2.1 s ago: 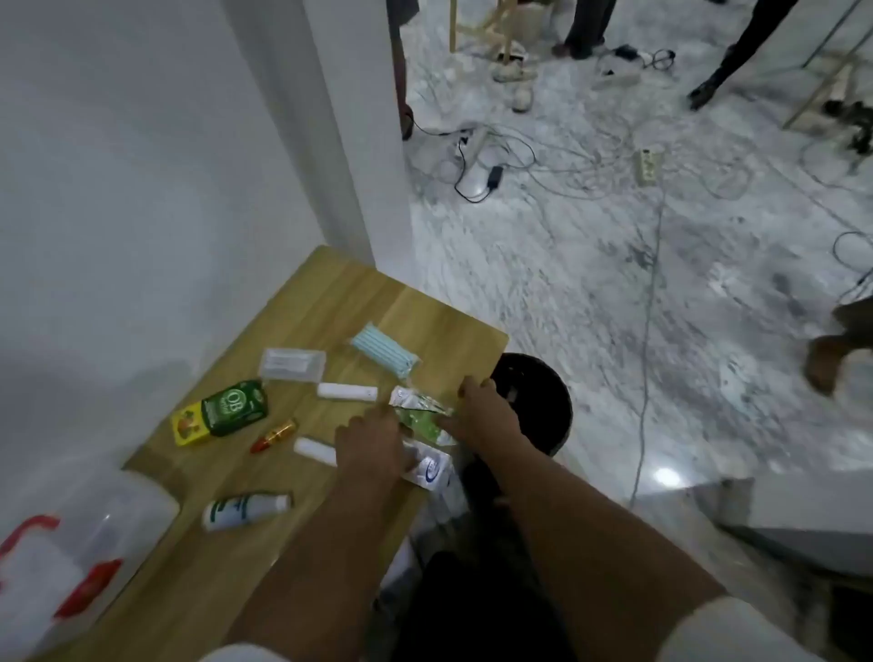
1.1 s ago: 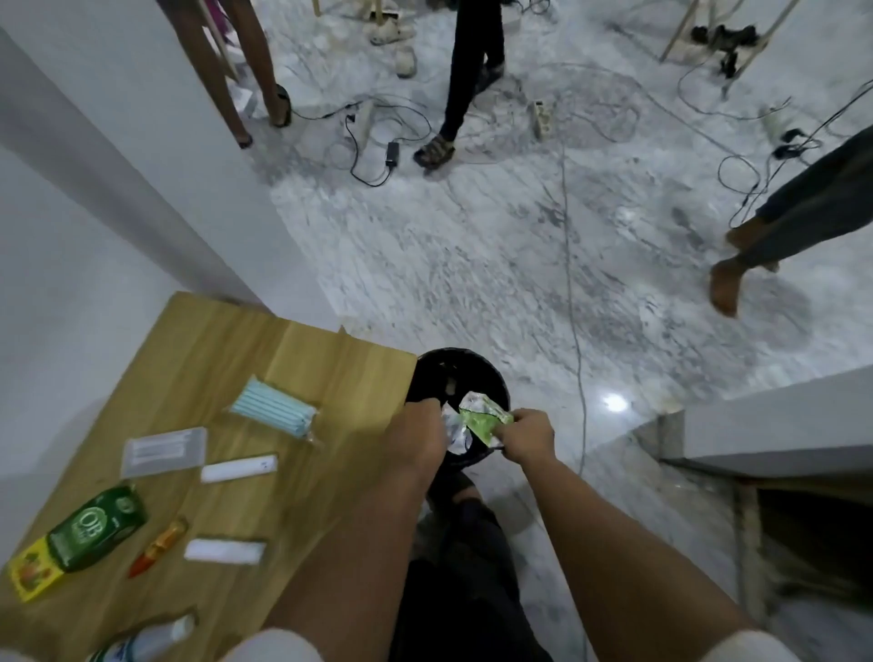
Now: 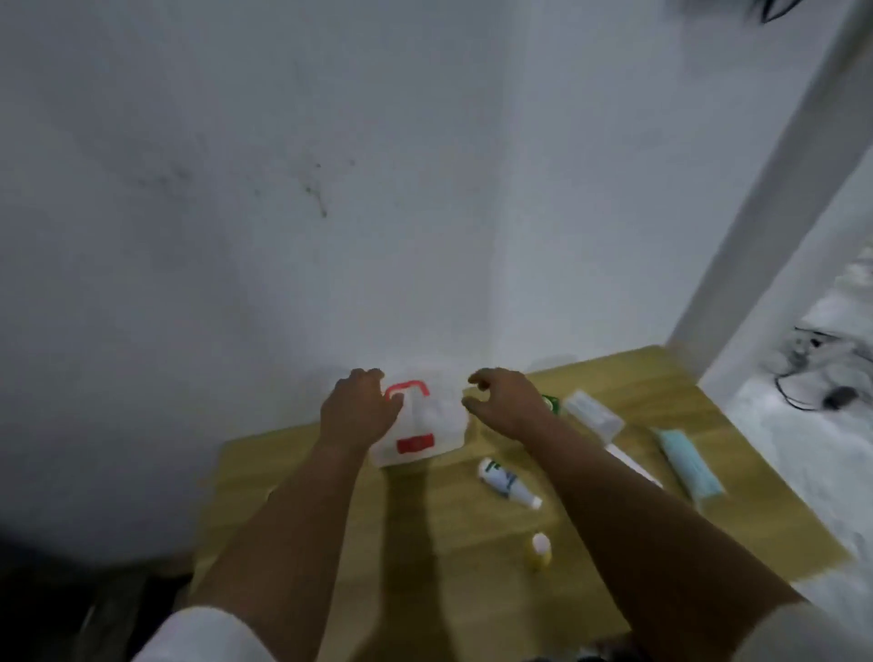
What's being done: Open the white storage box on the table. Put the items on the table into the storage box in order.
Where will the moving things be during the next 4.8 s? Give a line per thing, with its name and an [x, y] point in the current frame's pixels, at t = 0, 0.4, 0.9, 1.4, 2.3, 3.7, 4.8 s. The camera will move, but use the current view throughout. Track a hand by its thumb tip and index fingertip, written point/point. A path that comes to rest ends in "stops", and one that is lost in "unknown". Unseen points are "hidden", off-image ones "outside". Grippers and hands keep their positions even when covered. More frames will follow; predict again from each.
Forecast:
white storage box with clear lid and red latch: [420, 423] [415, 424] [415, 474] [417, 498] [408, 511] [422, 507] [427, 506]
green and yellow carton: [550, 404] [550, 404] [550, 404] [550, 404] [550, 404] [550, 404] [510, 403]
left hand: [402, 391]/[381, 375] [403, 417]/[370, 388] [404, 464]/[366, 428] [405, 487]/[365, 446] [404, 544]/[364, 475] [411, 538]/[369, 484] [417, 538]/[372, 475]
right hand: [463, 404]/[471, 383] [427, 446]/[429, 384] [434, 489]/[437, 426] [449, 518]/[442, 452] [432, 535]/[425, 470] [411, 369]/[440, 362] [524, 414]/[529, 395]

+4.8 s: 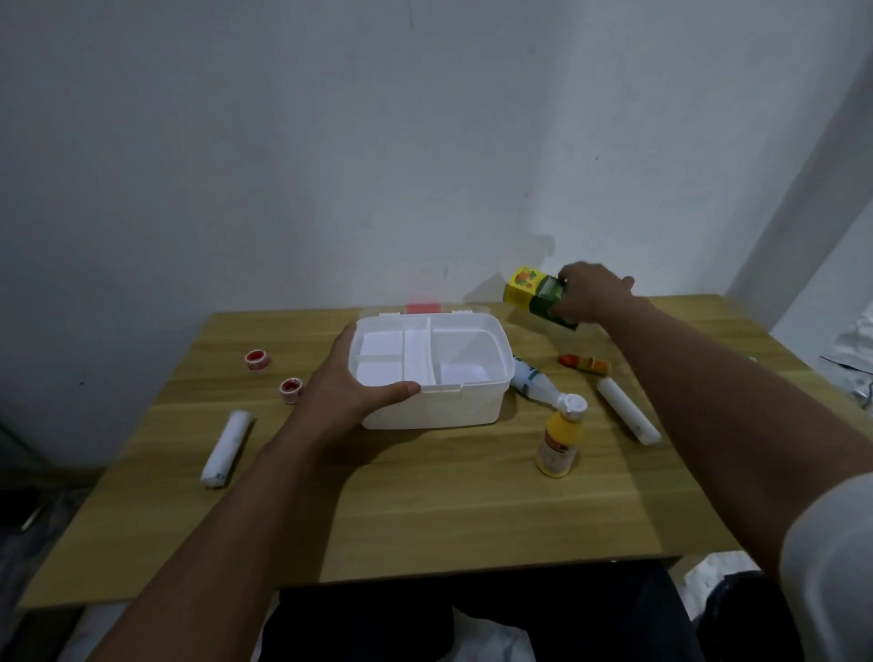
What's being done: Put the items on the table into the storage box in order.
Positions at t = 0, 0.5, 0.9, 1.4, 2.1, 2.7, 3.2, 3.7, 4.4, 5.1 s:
green and yellow carton: [542, 296] [486, 331] [456, 359] [445, 363] stops
small clear plastic case: [641, 339] [641, 339] [641, 339] [641, 339] [625, 325] [611, 312] [473, 340] [442, 354] stops
pack of blue face masks: [769, 388] [769, 388] [769, 388] [769, 388] [769, 388] [769, 388] [769, 388] [769, 388] [769, 388] [726, 356]
right hand: [557, 312]/[564, 294] [500, 339]/[493, 300] [460, 370]/[448, 339] [447, 376]/[434, 351] [528, 290]/[526, 284] [616, 332]/[638, 319] [501, 345]/[493, 308] [437, 376]/[431, 341] [500, 304]/[503, 291] [725, 379]/[742, 375]

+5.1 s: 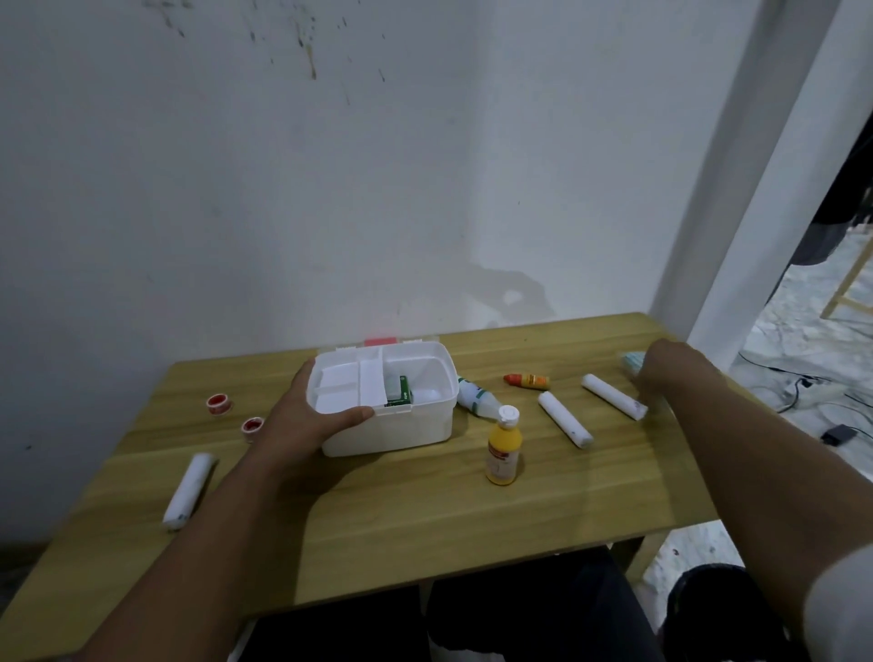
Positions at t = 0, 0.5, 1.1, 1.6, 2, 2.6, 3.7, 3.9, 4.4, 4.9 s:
pack of blue face masks: [638, 363] [471, 328] [416, 391] hidden hidden hidden hidden hidden hidden hidden
yellow bottle with white cap: [503, 448] [503, 448] [503, 448] [503, 448] [503, 448] [502, 434] [425, 375] [420, 368] stops
white bottle with green label: [477, 399] [477, 399] [477, 399] [477, 399] [477, 399] [477, 399] [477, 399] [477, 399] [480, 404] [457, 312]
right hand: [645, 384]/[658, 379] [483, 343]/[482, 308] [427, 389]/[413, 375] [401, 400]/[399, 398] [445, 347]/[441, 345] [507, 411]/[499, 395] [412, 346]/[419, 331] [463, 338]/[461, 339] [498, 424]/[505, 414] [473, 291]/[478, 272]

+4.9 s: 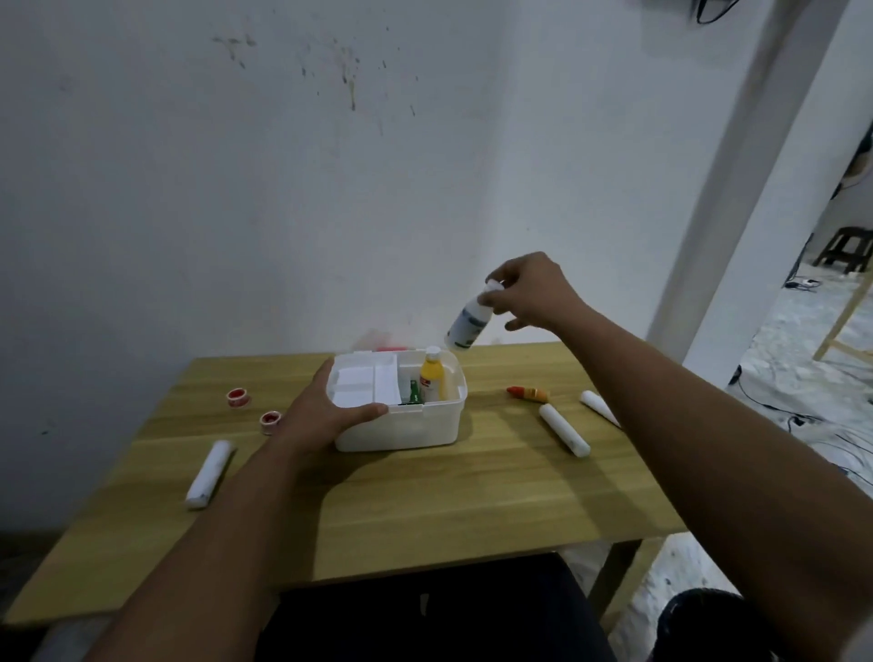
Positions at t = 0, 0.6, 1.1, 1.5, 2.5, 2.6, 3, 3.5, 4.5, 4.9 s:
white bottle with green label: [473, 317] [440, 380] stops
small orange tube with red cap: [528, 393] [517, 381] [509, 373] [503, 366] [425, 387] stops
white gauze roll: [599, 407] [599, 407] [599, 407] [599, 407] [599, 407] [599, 407] [599, 407] [584, 405] [556, 403] [557, 416]
right hand: [486, 302]/[491, 285] [438, 380]/[431, 364] [507, 376]/[505, 366] [507, 376]/[502, 370] [427, 369]/[421, 367] [427, 364]/[426, 364] [428, 366]/[422, 367] [419, 373]/[411, 366] [551, 401]/[563, 414] [533, 423]/[557, 409]

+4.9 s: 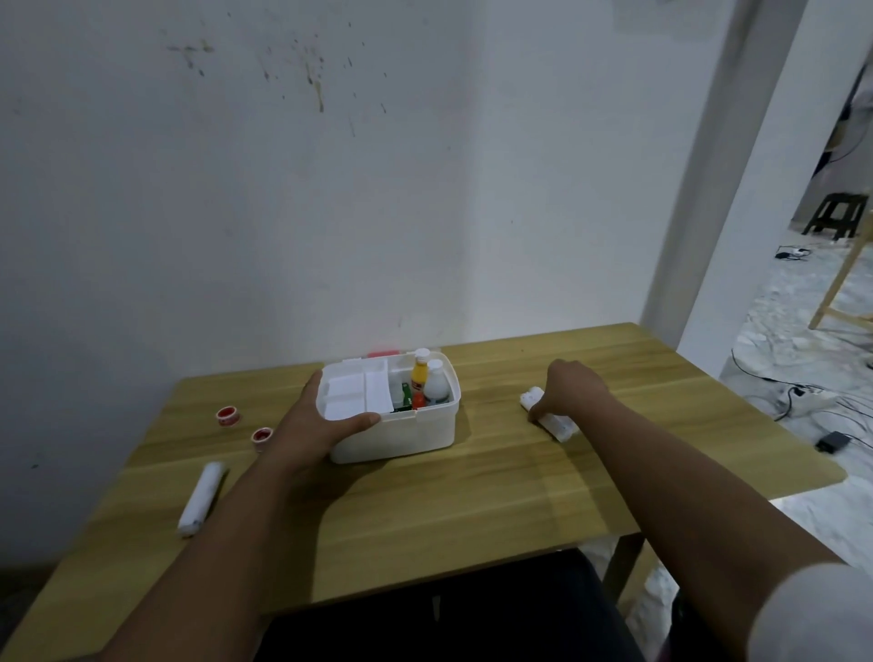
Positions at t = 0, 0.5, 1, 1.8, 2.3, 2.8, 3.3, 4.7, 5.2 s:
white gauze roll: [554, 411] [533, 395] [446, 355] [442, 381] [443, 393] stops
white gauze roll: [546, 418] [524, 401] [435, 357] [424, 384] [425, 399] stops
red and white tape roll: [228, 415] [228, 415] [228, 415] [228, 415] [228, 415] [228, 415] hidden [242, 410] [337, 397]
red and white tape roll: [262, 438] [262, 438] [262, 438] [262, 438] [262, 438] [262, 438] [262, 438] [261, 410] [352, 401]
left hand: [376, 415]/[343, 367] [378, 416]/[343, 368] [376, 416]/[343, 368] [378, 416]/[344, 368] [377, 418]/[344, 369] [375, 417]/[345, 371] [269, 431]/[245, 412] [275, 411]/[265, 407] [363, 405]/[353, 392]
right hand: [531, 419]/[554, 403] [506, 393]/[531, 392] [426, 336]/[451, 324] [417, 388]/[445, 351] [420, 394]/[427, 387] [432, 366]/[442, 355] [415, 411]/[428, 357] [416, 412]/[434, 350] [415, 413]/[434, 352]

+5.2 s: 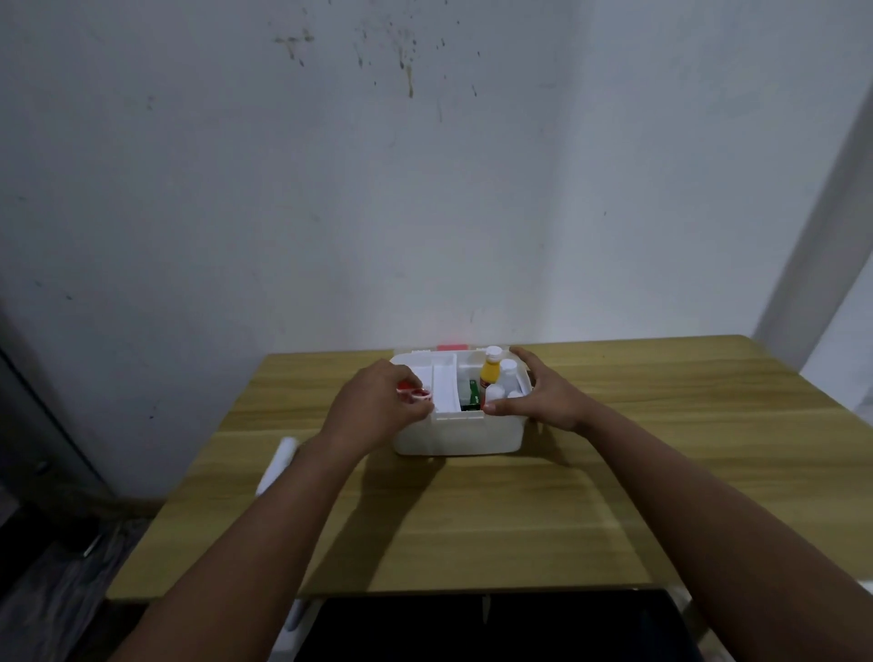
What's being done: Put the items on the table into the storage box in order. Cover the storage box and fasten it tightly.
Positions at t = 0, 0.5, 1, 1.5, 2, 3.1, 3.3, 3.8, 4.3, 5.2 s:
white storage box with clear lid and red latch: [458, 403] [458, 403] [458, 403] [458, 403] [458, 403] [455, 403] [455, 406] [458, 410] [462, 414] [461, 425]
white gauze roll: [277, 467] [277, 467] [277, 467] [273, 476] [356, 368] [445, 400] [445, 400] [445, 400] [445, 400] hidden
left hand: [431, 401]/[421, 386] [428, 399]/[419, 380] [413, 390]/[415, 391] [300, 440]/[277, 450] [369, 349]/[344, 347] [394, 325]/[398, 365] [395, 322]/[399, 366] [398, 303]/[406, 344] [389, 275]/[404, 312] [411, 398]/[402, 373]
right hand: [483, 414]/[506, 351] [484, 413]/[507, 351] [485, 413]/[509, 351] [482, 412]/[507, 352] [483, 411]/[510, 351] [511, 336]/[503, 369] [510, 339]/[505, 371] [503, 312]/[500, 342] [528, 280]/[519, 299] [499, 423]/[521, 386]

